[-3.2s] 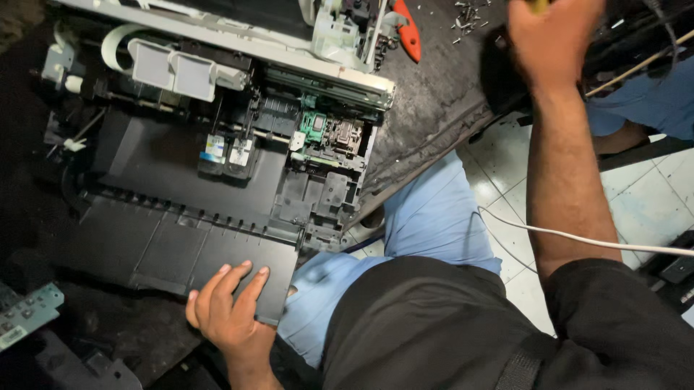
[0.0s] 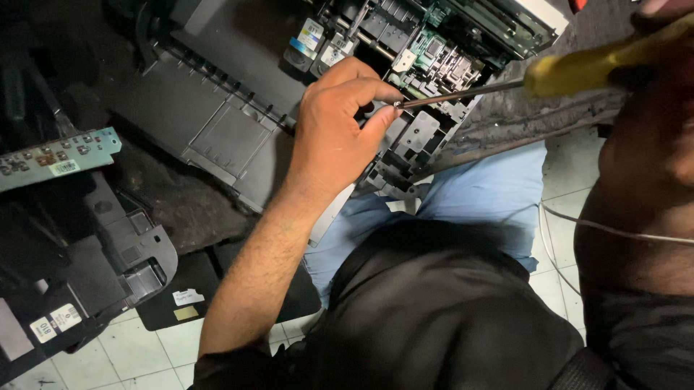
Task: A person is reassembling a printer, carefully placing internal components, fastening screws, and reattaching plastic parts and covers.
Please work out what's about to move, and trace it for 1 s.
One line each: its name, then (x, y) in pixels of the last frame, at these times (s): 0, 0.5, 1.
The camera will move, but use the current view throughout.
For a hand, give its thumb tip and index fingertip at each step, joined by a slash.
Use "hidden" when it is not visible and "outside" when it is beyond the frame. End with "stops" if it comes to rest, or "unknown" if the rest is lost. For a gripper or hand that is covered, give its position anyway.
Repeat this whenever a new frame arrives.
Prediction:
yellow-handled screwdriver: (564, 75) (551, 80) (540, 85)
small metal screw: (396, 105) (380, 105) (378, 104)

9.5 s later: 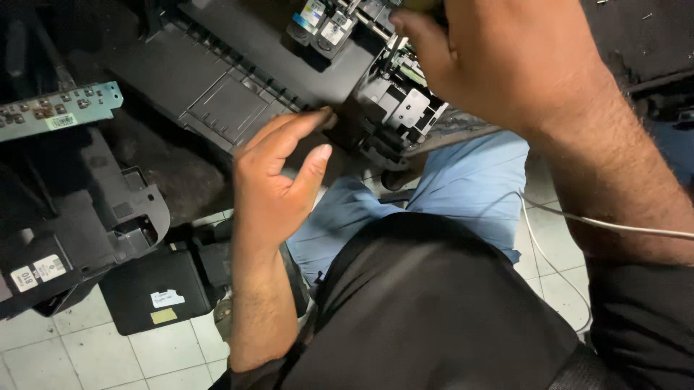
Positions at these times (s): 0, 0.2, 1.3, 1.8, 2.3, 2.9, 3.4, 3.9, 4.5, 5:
yellow-handled screwdriver: hidden (463, 10) (626, 25) (627, 21) (624, 18) outside (612, 3) (608, 25) (600, 31) (602, 12)
green and brown printhead capping sled: hidden hidden (442, 45) (445, 40) (446, 37) (454, 41) (460, 37) (454, 30) (458, 31) (447, 27)
left hand: (324, 143)/(325, 114) (344, 148)/(344, 120) (410, 103)/(432, 56) (473, 114)/(469, 59) (503, 125)/(456, 51) (505, 128)/(477, 64) (513, 126)/(480, 68) (506, 121)/(475, 64) (518, 118)/(480, 70) (525, 144)/(474, 70)

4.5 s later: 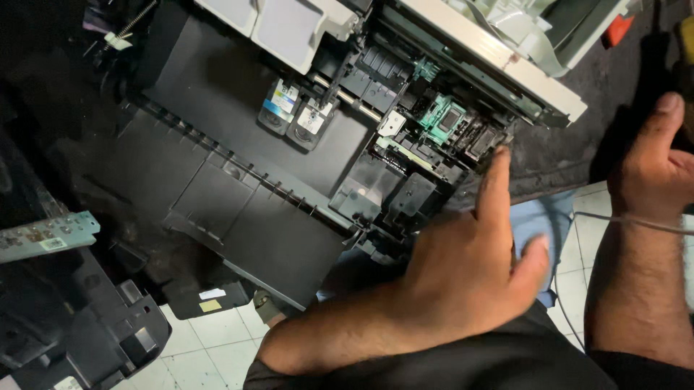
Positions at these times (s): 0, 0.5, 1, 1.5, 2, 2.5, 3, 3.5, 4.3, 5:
yellow-handled screwdriver: (687, 41) (689, 37) (691, 47) outside (655, 55) stops
green and brown printhead capping sled: (462, 128) (449, 119) (447, 122) (463, 130) (447, 135) (434, 143) (443, 144) (442, 138) (457, 137) (451, 122)
left hand: (540, 241)/(498, 149) (550, 262)/(489, 152) (539, 246)/(478, 146) (524, 235)/(498, 152) (481, 266)/(486, 202) (315, 265)/(298, 225) (322, 246)/(298, 209) stops
right hand: (665, 100)/(655, 151) (679, 96)/(651, 91) (665, 102)/(643, 123) (673, 93)/(645, 140) (657, 95)/outside (466, 184)/(478, 128) (489, 185)/(502, 123) (484, 185)/(495, 159) (496, 174)/(501, 151) (488, 186)/(499, 145)

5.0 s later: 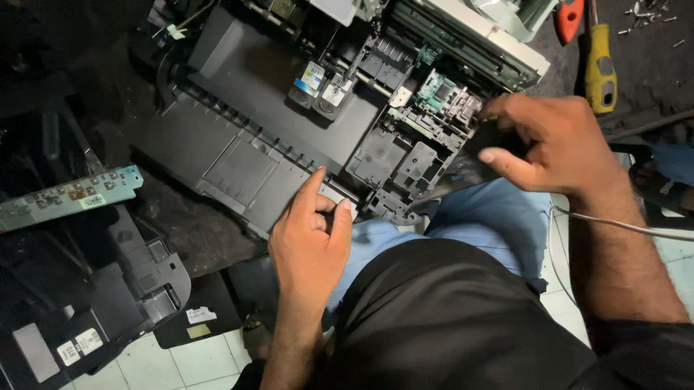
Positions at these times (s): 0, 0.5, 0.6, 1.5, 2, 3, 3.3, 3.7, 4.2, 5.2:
left hand: (342, 204)/(321, 172) (343, 203)/(323, 169) (342, 203)/(322, 170) (341, 203)/(321, 169) (342, 197)/(313, 159) (353, 189)/(313, 146) stops
right hand: (482, 154)/(489, 121) (482, 174)/(475, 110) (487, 159)/(489, 128) (484, 160)/(489, 123) (688, 72)/outside (656, 53)/(665, 31) (636, 38)/(642, 10) outside (690, 16)/(690, 3) (653, 8)/(658, 0)

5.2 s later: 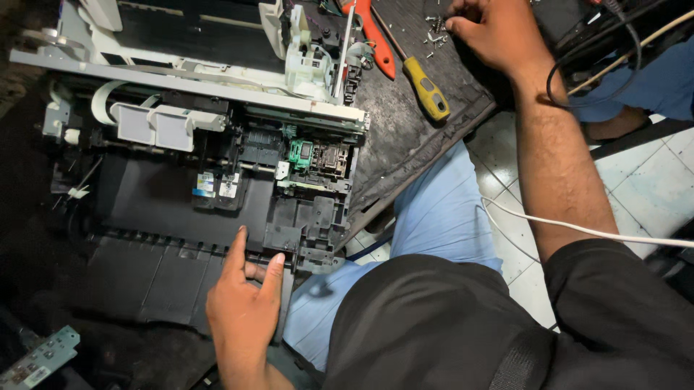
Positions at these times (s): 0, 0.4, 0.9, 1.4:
small metal screw: (446, 27) (417, 118) (366, 278) (382, 270)
left hand: (277, 257)/(236, 230) (269, 263)/(237, 240) (374, 283)/(373, 265) (382, 272)/(380, 265)
right hand: (451, 24)/(451, 18) (462, 38)/(470, 68) (375, 282)/(368, 282) (390, 253)/(394, 229)

